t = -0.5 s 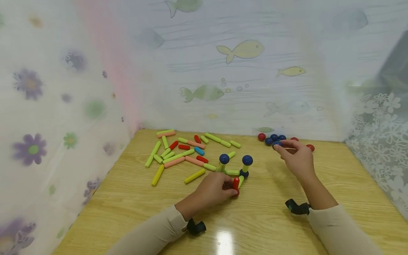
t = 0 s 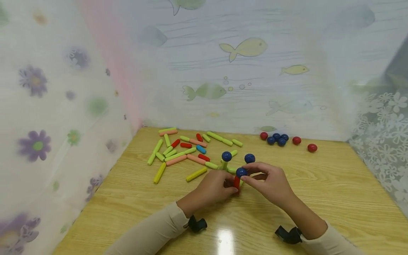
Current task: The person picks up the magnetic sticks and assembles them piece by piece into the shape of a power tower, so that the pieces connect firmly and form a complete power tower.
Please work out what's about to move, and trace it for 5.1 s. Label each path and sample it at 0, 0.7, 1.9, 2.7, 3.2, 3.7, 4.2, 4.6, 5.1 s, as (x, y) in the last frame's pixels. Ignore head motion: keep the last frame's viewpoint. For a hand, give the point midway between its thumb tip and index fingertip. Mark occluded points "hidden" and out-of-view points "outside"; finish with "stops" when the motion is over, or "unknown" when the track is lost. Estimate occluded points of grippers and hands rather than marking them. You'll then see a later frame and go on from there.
magnetic stick-and-ball tower: (235, 172) (242, 171) (239, 168) stops
blue magnetic ball: (241, 172) (239, 170) (231, 157) stops
long yellow magnetic stick: (196, 174) (196, 174) hidden (199, 172) (230, 177) (240, 175) (241, 171) stops
left hand: (236, 188) (233, 182) (196, 169) (197, 175) (228, 179) (237, 177) (237, 173) (236, 173) (229, 173)
right hand: (241, 172) (251, 167) (248, 175) stops

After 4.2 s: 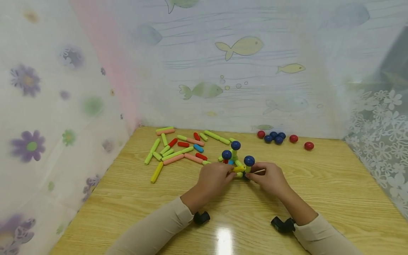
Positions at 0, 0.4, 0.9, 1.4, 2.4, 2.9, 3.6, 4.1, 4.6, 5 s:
blue magnetic ball: (226, 154) (226, 154) (226, 154) (226, 154) (221, 150) (229, 148) (236, 148) stops
long yellow magnetic stick: (238, 169) (238, 167) (237, 168) (235, 169) (224, 165) (226, 165) (229, 166) hidden hidden hidden
long yellow magnetic stick: (157, 172) (157, 172) (157, 172) (157, 172) (157, 172) (157, 172) (157, 172) (156, 172) (155, 171) (166, 165)
left hand: (233, 172) (233, 171) (226, 172) (223, 170) (226, 183) (224, 181) (207, 163) (173, 162) (155, 175) (166, 168)
right hand: (245, 174) (246, 174) (245, 175) (245, 175) (230, 182) (245, 173) stops

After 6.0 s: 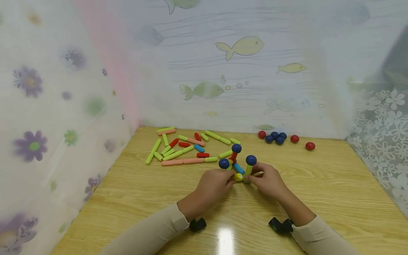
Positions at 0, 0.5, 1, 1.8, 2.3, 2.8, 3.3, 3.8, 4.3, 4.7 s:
blue magnetic ball: (237, 149) (237, 149) (237, 149) (239, 149) (246, 156) (251, 161) stops
long yellow magnetic stick: hidden hidden hidden (228, 160) (234, 159) (241, 159) (243, 158) stops
long yellow magnetic stick: (237, 177) (239, 173) (239, 169) (234, 170) (225, 165) (229, 163) (233, 160) stops
long green magnetic stick: (226, 154) (226, 154) (226, 154) (226, 154) (226, 154) (226, 154) (226, 154) (229, 152) (220, 147) (227, 172)
left hand: (233, 179) (231, 176) (230, 174) (227, 179) (231, 184) (227, 177) (221, 162) (220, 157) (220, 153) (225, 174)
right hand: (245, 175) (245, 176) (244, 175) (240, 181) (235, 185) (246, 176) stops

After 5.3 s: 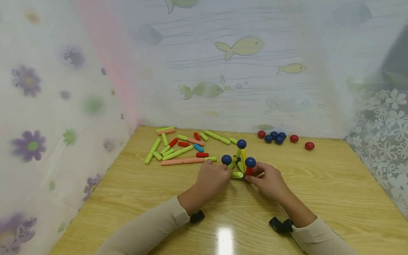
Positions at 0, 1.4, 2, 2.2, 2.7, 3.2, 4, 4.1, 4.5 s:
long green magnetic stick: (236, 175) (238, 166) stops
short red magnetic stick: (202, 154) (202, 154) (202, 154) (202, 154) (202, 154) (202, 154) (208, 147) (214, 144) (238, 152)
left hand: (225, 174) (227, 173) (225, 169) (225, 169) (218, 165) (197, 152) (204, 147) (209, 144) (231, 151)

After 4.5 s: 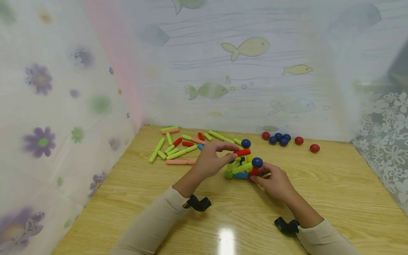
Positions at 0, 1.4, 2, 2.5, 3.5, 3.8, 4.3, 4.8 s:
blue magnetic ball: (257, 162) (254, 164) (244, 169) (244, 168) (232, 161) stops
long yellow magnetic stick: (249, 158) (249, 155) (251, 163) (250, 166) (244, 170) stops
long green magnetic stick: (242, 169) (240, 168) (233, 166) (233, 165) hidden hidden hidden hidden
short red magnetic stick: (242, 152) (242, 160) (237, 159) (237, 158) (237, 152) stops
left hand: (236, 152) (235, 157) (234, 156) (233, 158) (166, 147) (160, 151) (163, 153) (162, 150)
right hand: (251, 176) (249, 178) (241, 183) (252, 170) (252, 175) stops

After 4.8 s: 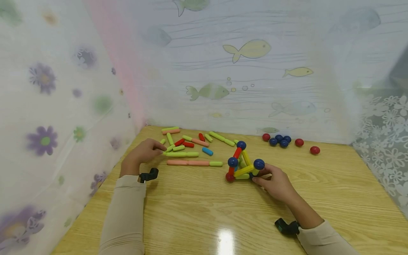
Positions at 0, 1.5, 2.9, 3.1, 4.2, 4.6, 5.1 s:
blue magnetic ball: (233, 162) (233, 162) (229, 157) (231, 156) (236, 150) stops
long yellow magnetic stick: (246, 158) hidden (247, 158) (246, 167) (239, 176) stops
short red magnetic stick: (237, 153) (237, 153) (238, 152) (240, 153) (245, 159) stops
short green magnetic stick: hidden (247, 160) (238, 162) (234, 162) (231, 159) stops
short green magnetic stick: (178, 148) (178, 148) (178, 148) (178, 148) (179, 148) (179, 148) (188, 140)
left hand: (162, 150) (243, 160) (239, 163) (242, 164) (198, 139) (178, 145) (186, 140)
right hand: (252, 177) (251, 175) (246, 182) (241, 185) (248, 181) stops

